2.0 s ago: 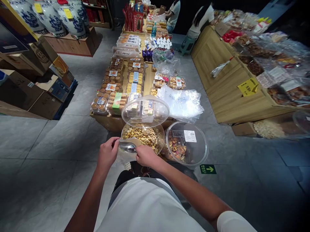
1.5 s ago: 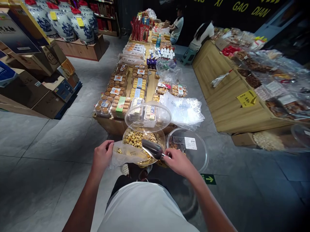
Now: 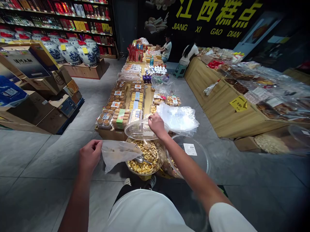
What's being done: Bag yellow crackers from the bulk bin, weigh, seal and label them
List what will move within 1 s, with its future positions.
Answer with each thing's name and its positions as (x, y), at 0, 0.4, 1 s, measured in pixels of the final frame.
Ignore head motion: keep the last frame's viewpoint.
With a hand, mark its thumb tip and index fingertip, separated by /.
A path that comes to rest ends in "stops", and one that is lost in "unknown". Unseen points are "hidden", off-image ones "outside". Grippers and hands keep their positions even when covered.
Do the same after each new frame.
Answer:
clear plastic bag of yellow crackers: (119, 153) (107, 164) (124, 173)
clear round bin lid: (144, 129) (145, 151) (146, 153)
left hand: (102, 143)/(103, 143) (89, 150)/(90, 148) (107, 150)/(108, 147)
right hand: (151, 120)/(149, 121) (149, 174)/(147, 170) unknown

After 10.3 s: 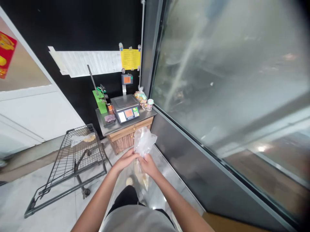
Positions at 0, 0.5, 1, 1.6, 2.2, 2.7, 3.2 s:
clear plastic bag of yellow crackers: (143, 158) (138, 107) (132, 90) (123, 92) stops
left hand: (139, 155)/(140, 152) (140, 102)/(140, 105) (133, 91)/(131, 88) (123, 92)/(123, 95) (129, 102)/(129, 105) (140, 116)/(141, 118) (132, 123)/(133, 122)
right hand: (138, 156)/(135, 159) (137, 115)/(136, 113) (134, 92)/(133, 93) (130, 95)/(130, 94) (141, 102)/(141, 104) (144, 120)/(144, 121) (138, 113)/(141, 116)

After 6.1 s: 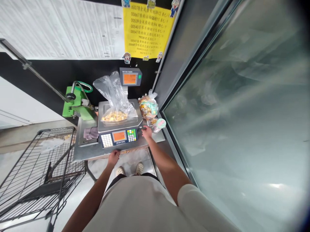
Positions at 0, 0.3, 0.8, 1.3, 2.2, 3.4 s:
small white price label: hidden hidden (142, 128) (131, 130) hidden hidden
left hand: (120, 152)/(120, 154) (122, 150)/(123, 152) (126, 146)/(126, 148) (130, 133)/(130, 135) (118, 118)/(118, 122) (118, 99)/(120, 99)

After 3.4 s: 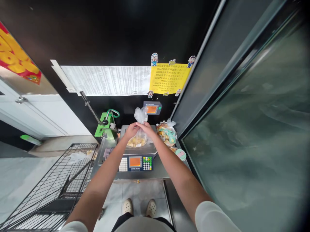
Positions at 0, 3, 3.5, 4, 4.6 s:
clear plastic bag of yellow crackers: (139, 132) (100, 134) stops
left hand: (140, 127)/(141, 127) (95, 124)/(96, 123) unknown
right hand: (137, 124)/(139, 127) (110, 132)/(101, 136) (103, 136)/(103, 135) (101, 137)/(103, 136) (106, 117)/(106, 126)

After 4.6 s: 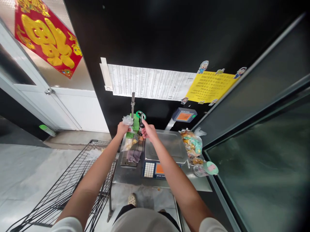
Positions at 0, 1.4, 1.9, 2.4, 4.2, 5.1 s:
clear plastic bag of yellow crackers: (128, 137) (129, 138) (129, 138) (129, 137) (142, 150) (126, 135)
metal lever of the green bag sealer: (141, 119) (142, 128) (142, 119) stops
right hand: (144, 120)/(143, 129) (140, 137)/(139, 144) (143, 119)/(142, 128) (148, 148)/(148, 154) (140, 147)/(139, 146) (129, 139)/(129, 137)

